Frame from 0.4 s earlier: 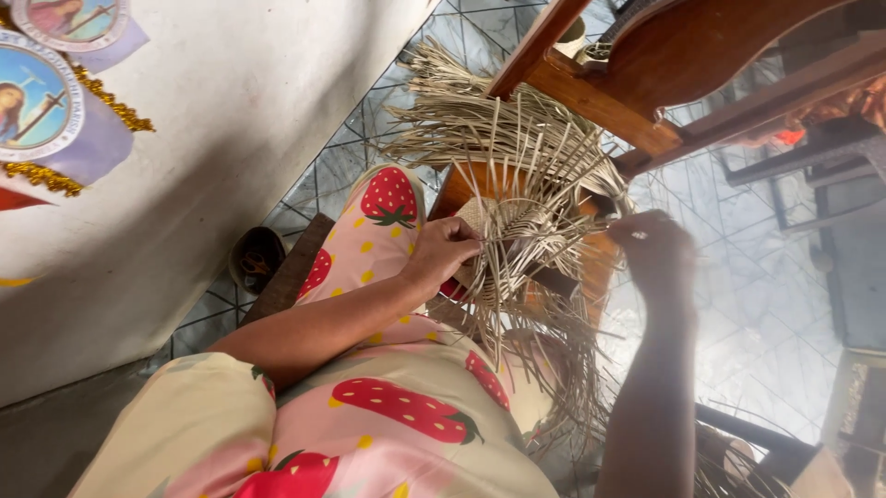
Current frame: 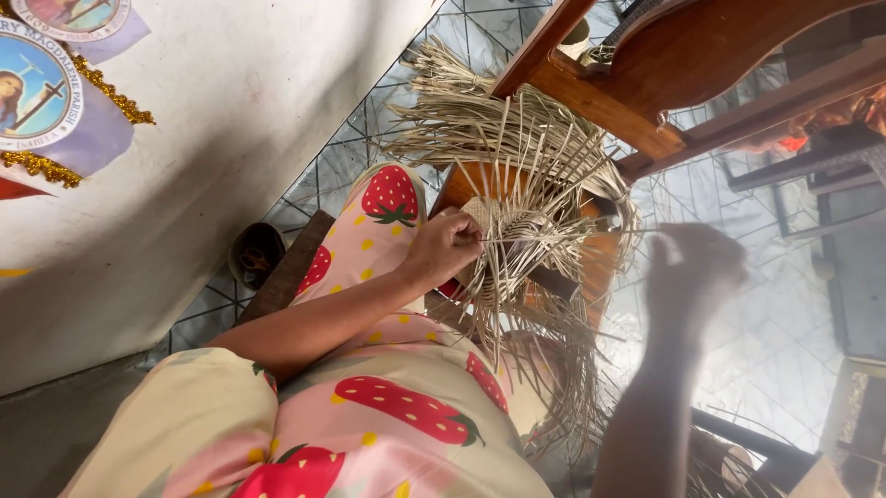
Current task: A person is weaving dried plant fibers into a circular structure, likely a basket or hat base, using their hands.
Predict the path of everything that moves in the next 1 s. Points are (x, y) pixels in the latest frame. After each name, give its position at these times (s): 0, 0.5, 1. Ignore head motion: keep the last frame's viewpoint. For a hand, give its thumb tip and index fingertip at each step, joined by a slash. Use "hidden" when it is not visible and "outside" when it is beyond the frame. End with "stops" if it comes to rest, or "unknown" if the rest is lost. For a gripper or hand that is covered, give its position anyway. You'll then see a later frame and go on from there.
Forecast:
partly woven round straw piece: (512, 243) (498, 243) (492, 242)
left hand: (481, 243)/(481, 242) (480, 240)/(483, 228) (440, 233)/(462, 238)
right hand: (658, 237)/(658, 229) (496, 245)/(498, 242) (492, 244)/(494, 239)

